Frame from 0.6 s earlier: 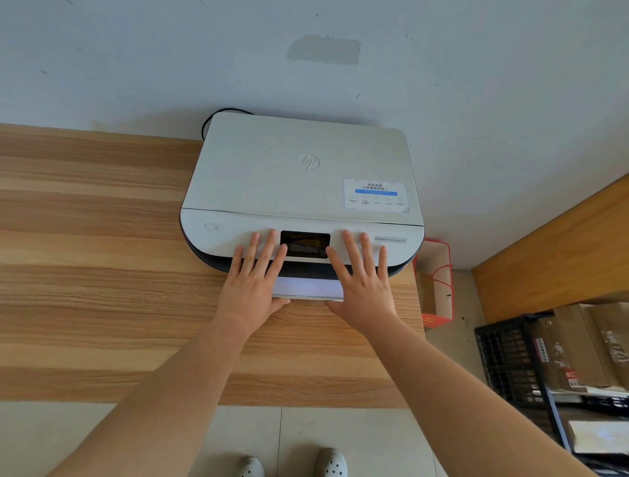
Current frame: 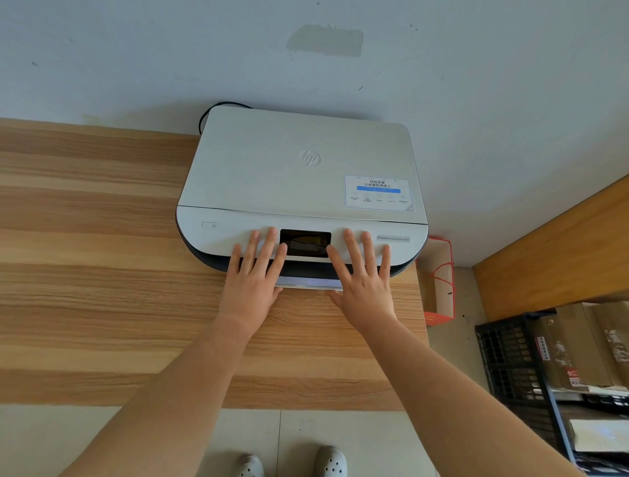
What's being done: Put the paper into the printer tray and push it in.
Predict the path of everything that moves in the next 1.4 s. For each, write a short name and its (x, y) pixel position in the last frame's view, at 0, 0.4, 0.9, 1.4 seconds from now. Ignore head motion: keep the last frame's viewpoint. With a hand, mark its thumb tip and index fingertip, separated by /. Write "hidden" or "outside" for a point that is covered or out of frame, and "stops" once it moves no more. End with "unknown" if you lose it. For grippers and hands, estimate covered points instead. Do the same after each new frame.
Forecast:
left hand: (272, 291)/(278, 244) (267, 287)/(279, 241) (274, 279)/(278, 243) (292, 293)/(282, 245)
right hand: (331, 294)/(334, 245) (335, 287)/(333, 245) (335, 281)/(334, 244) (319, 302)/(329, 251)

